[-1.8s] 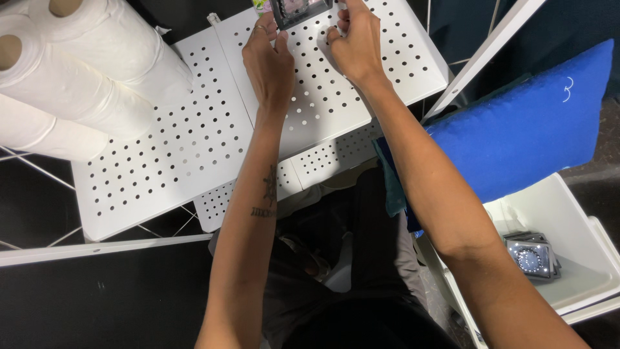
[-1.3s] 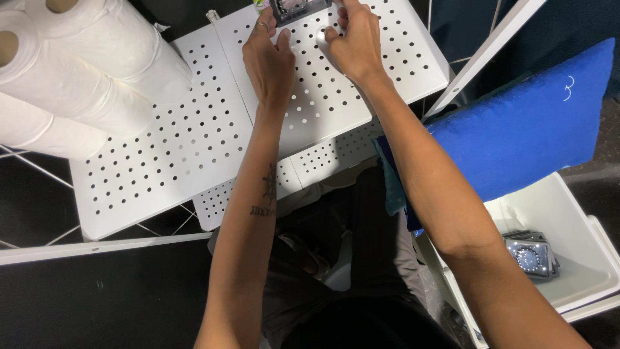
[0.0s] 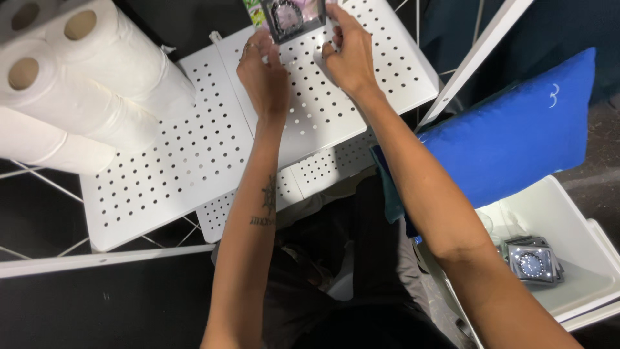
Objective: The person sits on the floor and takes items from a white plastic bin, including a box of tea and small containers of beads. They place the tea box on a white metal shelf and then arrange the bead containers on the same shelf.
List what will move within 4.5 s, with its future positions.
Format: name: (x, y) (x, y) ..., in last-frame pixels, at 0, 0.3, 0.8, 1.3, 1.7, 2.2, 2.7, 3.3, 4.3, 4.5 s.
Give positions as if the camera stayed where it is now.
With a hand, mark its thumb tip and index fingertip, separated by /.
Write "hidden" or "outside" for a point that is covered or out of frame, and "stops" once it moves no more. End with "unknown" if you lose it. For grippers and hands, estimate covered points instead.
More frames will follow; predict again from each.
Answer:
dark display case with black bead bracelet: (531, 263) (531, 263) (531, 263) (531, 263) (535, 261) (511, 248) (526, 242) (491, 231) (459, 243) (452, 243)
left hand: (273, 47)/(267, 25) (324, 70)/(333, 67) (471, 261)/(475, 259) (487, 294)/(495, 280) (478, 289)/(484, 277) (507, 260)/(518, 223) (500, 241)/(516, 230) (469, 249)/(472, 230) (447, 261)/(445, 250) (432, 255)/(439, 249)
right hand: (326, 49)/(321, 0) (359, 51)/(342, 43) (442, 260)/(433, 246) (519, 281)/(538, 287) (523, 273)/(540, 290) (507, 263)/(518, 256) (521, 261)/(528, 242) (506, 271)/(506, 241) (458, 274)/(472, 239) (468, 274)/(476, 246)

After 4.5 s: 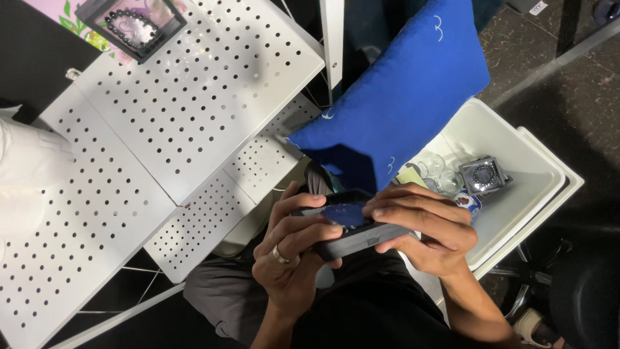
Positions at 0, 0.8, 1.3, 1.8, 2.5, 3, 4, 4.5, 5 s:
dark display case with black bead bracelet: (351, 225) (356, 232) (339, 249) (333, 224) (203, 74) (156, 35) (148, 32) stops
left hand: (334, 245)/(337, 237) (333, 259)/(322, 230) (305, 274)/(309, 264) (306, 239)/(299, 226) (190, 107)/(172, 98) (144, 66)/(120, 52) (139, 72)/(116, 51) (139, 74)/(114, 49) (136, 75)/(112, 49)
right hand: (375, 250)/(377, 217) (423, 229)/(403, 205) (391, 276)/(384, 227) (380, 214)/(368, 184) (240, 75)/(233, 52) (197, 57)/(176, 9) (203, 56)/outside (199, 58)/outside (199, 58)/(171, 2)

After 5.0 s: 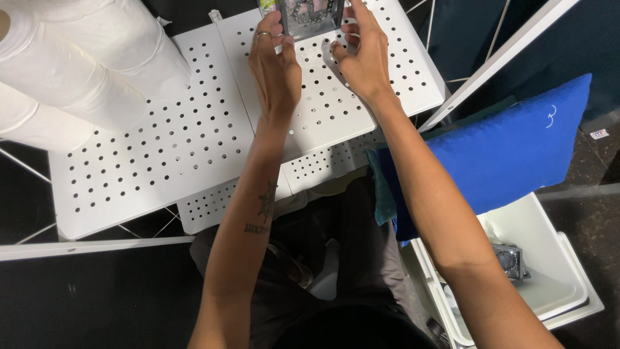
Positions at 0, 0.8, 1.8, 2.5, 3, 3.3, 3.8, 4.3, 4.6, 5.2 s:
left hand: (285, 40)/(279, 10) (287, 38)/(277, 6) (289, 38)/(278, 11) (297, 48)/(280, 21) (298, 50)/(280, 22) (296, 51)/(279, 21) (304, 48)/(274, 12) (305, 53)/(275, 19) stops
right hand: (336, 49)/outside (337, 48)/(340, 10) (336, 47)/outside (337, 56)/(351, 2) (336, 57)/(349, 6) (336, 57)/(349, 5) (328, 57)/outside (328, 63)/(349, 3) (331, 66)/(349, 10) (330, 66)/(348, 9)

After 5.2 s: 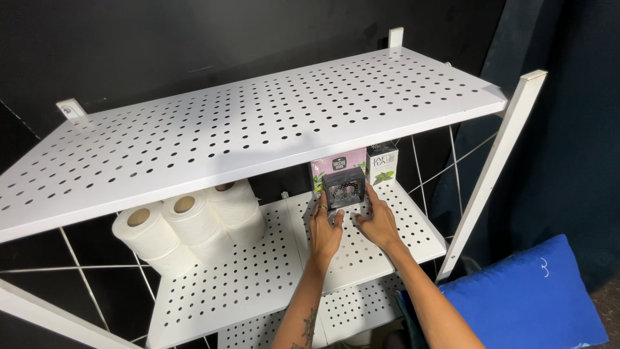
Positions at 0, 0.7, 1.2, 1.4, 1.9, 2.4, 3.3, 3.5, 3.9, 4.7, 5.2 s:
dark display case with bead bracelet: outside outside outside outside outside outside outside outside outside outside (436, 341)
left hand: (340, 216)/(323, 197) (326, 214)/(328, 202) outside outside outside outside outside outside outside outside outside/(404, 325)
right hand: (358, 222)/(367, 190) (382, 230)/(377, 206) outside outside outside outside outside outside outside outside outside/(460, 343)

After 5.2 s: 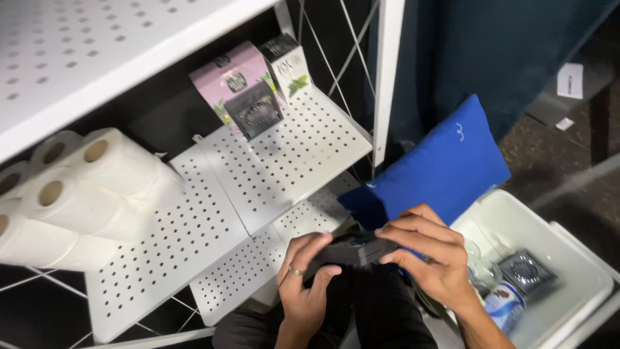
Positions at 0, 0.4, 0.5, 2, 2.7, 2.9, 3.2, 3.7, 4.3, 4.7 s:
dark display case with bead bracelet: (355, 249) (320, 206) (313, 198) (281, 148) (274, 129) (273, 128) (272, 127) stops
left hand: (337, 268)/(328, 242) (302, 233)/(297, 216) (291, 221)/(294, 201) (270, 172)/(260, 168) (264, 153)/(260, 150) (263, 153)/(257, 147) stops
right hand: (382, 260)/(379, 241) (345, 211)/(342, 191) (328, 202)/(334, 164) (301, 143)/(306, 121) (296, 126)/(293, 111) (296, 129)/(294, 114) (294, 134)/(293, 115) (294, 137)/(292, 114) stops

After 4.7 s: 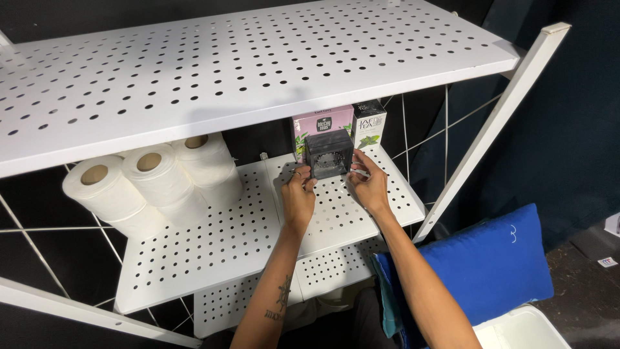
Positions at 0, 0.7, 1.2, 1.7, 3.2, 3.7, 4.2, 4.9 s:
left hand: (315, 181)/(310, 174) (317, 182)/(310, 172) (317, 181)/(307, 171) (330, 179)/(304, 155) (309, 180)/(314, 180) (310, 182)/(314, 176) (311, 178)/(310, 171) (322, 178)/(304, 155)

